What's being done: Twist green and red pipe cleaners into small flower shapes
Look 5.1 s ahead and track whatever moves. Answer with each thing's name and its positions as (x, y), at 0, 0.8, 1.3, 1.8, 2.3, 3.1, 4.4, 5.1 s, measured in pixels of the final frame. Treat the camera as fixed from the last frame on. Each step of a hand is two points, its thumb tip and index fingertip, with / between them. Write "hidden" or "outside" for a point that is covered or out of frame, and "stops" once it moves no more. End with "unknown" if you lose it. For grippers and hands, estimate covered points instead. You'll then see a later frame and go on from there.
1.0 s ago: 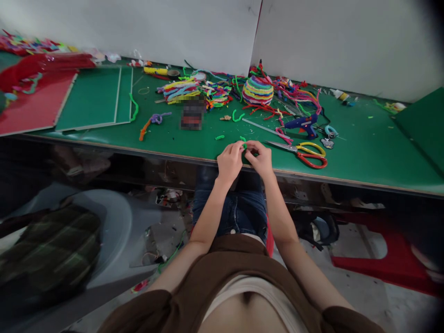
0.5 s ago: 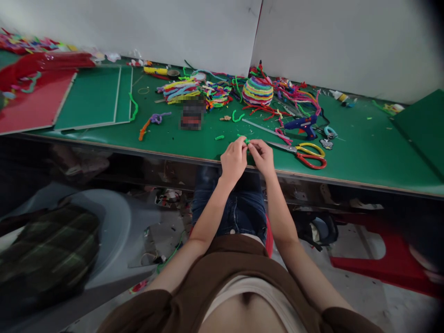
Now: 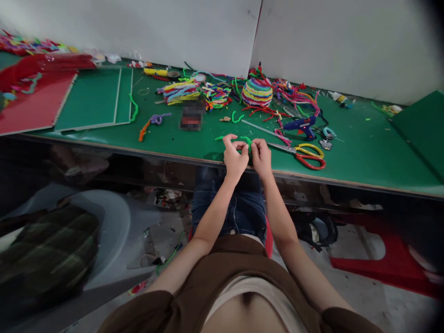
green pipe cleaner: (248, 141) (248, 142) (248, 140) (244, 141) (244, 149) (245, 143) (245, 146) (239, 145)
left hand: (246, 147)/(238, 137) (249, 146)/(248, 147) (245, 143)/(244, 146) (242, 148)/(242, 150) (243, 151)/(240, 155) (246, 146)/(238, 157) (243, 149)/(241, 148) (241, 150)/(240, 148)
right hand: (252, 143)/(251, 146) (251, 145)/(249, 146) (247, 148)/(250, 140) (247, 150)/(250, 146) (245, 153)/(247, 150) (248, 151)/(251, 145) (247, 152)/(249, 147) (246, 151)/(240, 148)

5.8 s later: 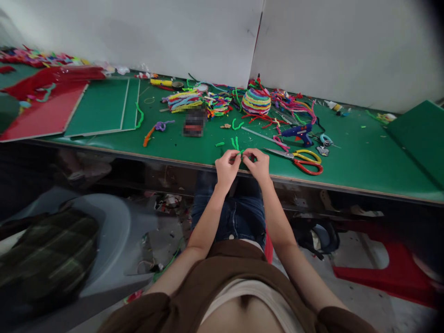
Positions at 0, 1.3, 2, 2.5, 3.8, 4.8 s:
green pipe cleaner: (238, 147) (241, 143) (248, 147) (250, 143) (254, 135) (255, 141)
left hand: (240, 155)/(241, 154) (243, 146)/(241, 144) (247, 148)/(247, 150) (247, 141)/(248, 144) (250, 139)/(254, 141) (254, 147)/(256, 144)
right hand: (245, 157)/(243, 156) (245, 148)/(253, 145) (255, 151)/(248, 149) (251, 145)/(249, 144) (253, 136)/(252, 137) (260, 143)/(256, 135)

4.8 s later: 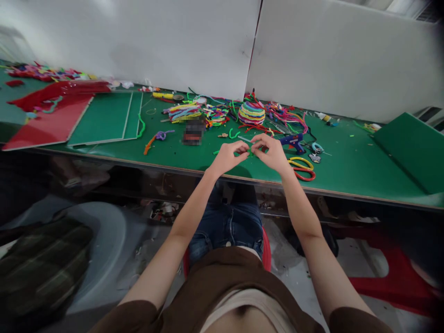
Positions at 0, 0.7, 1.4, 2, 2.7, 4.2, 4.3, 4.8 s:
green pipe cleaner: (250, 149) (249, 146) (247, 149) (245, 151) (246, 155) (244, 155) (245, 156) (251, 160)
left hand: (248, 154)/(250, 152) (246, 149)/(245, 148) (247, 147)/(246, 151) (242, 148)/(242, 152) (245, 150)/(244, 154) (239, 152)/(243, 147) (244, 157)/(245, 152) (247, 162)/(249, 157)
right hand: (254, 151)/(250, 144) (251, 147)/(257, 143) (246, 150)/(249, 154) (246, 155)/(244, 154) (249, 155)/(245, 155) (252, 160)/(249, 158) (253, 161)/(250, 159) (252, 160)/(256, 157)

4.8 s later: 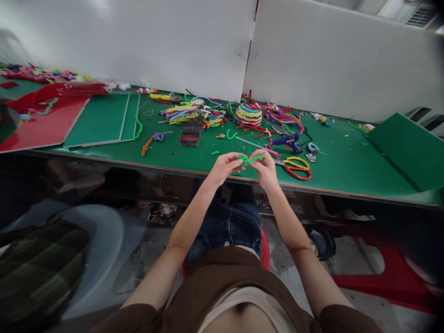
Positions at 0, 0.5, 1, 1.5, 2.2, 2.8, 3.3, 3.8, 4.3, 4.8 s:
green pipe cleaner: (248, 160) (248, 165) (247, 159) (243, 172) (249, 169) (252, 169) (246, 182) (243, 193) (247, 174) (248, 168)
left hand: (244, 161)/(246, 157) (243, 167)/(248, 162) (243, 163)/(246, 159) (244, 173)/(243, 170) (240, 177)/(245, 177) (241, 178)/(250, 177) (247, 184)/(246, 187) (243, 191)/(240, 195) (241, 176)/(244, 174) (239, 178)/(249, 173)
right hand: (249, 160)/(253, 156) (247, 169)/(249, 169) (246, 163)/(246, 163) (246, 178)/(243, 180) (248, 170)/(250, 171) (248, 175)/(251, 176) (250, 184)/(246, 185) (248, 195)/(243, 195) (248, 177)/(249, 179) (248, 172)/(249, 175)

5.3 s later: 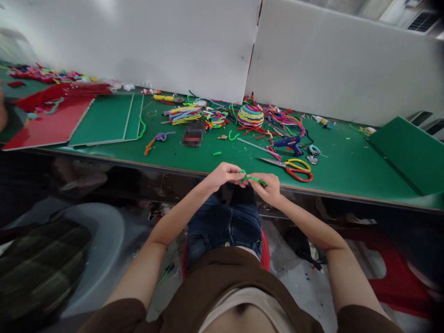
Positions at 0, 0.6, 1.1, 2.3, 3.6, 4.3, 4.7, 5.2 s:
left hand: (248, 177)/(247, 180) (242, 180)/(249, 181) (240, 184)/(248, 184) (247, 174)/(246, 175) (242, 179)/(244, 177) (242, 185)/(248, 187) (238, 190)/(246, 192) (236, 192)/(244, 196)

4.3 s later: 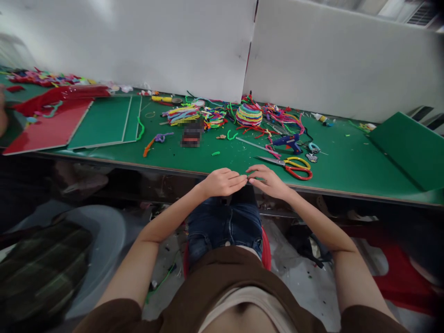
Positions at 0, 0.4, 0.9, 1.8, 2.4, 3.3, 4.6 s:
green pipe cleaner: (248, 178) (246, 177) (247, 183) (248, 177) (248, 187) (248, 178) (239, 175)
left hand: (241, 184)/(247, 186) (237, 189)/(246, 191) (235, 192)/(243, 195) (239, 176)/(242, 174) (235, 198)/(245, 201) (239, 183)/(243, 181) (236, 172)/(238, 169)
right hand: (249, 181)/(248, 182) (246, 172)/(249, 179) (247, 181)/(249, 184) (256, 178)/(251, 179) (246, 183)/(251, 192) (254, 176)/(251, 177) (255, 184)/(251, 185)

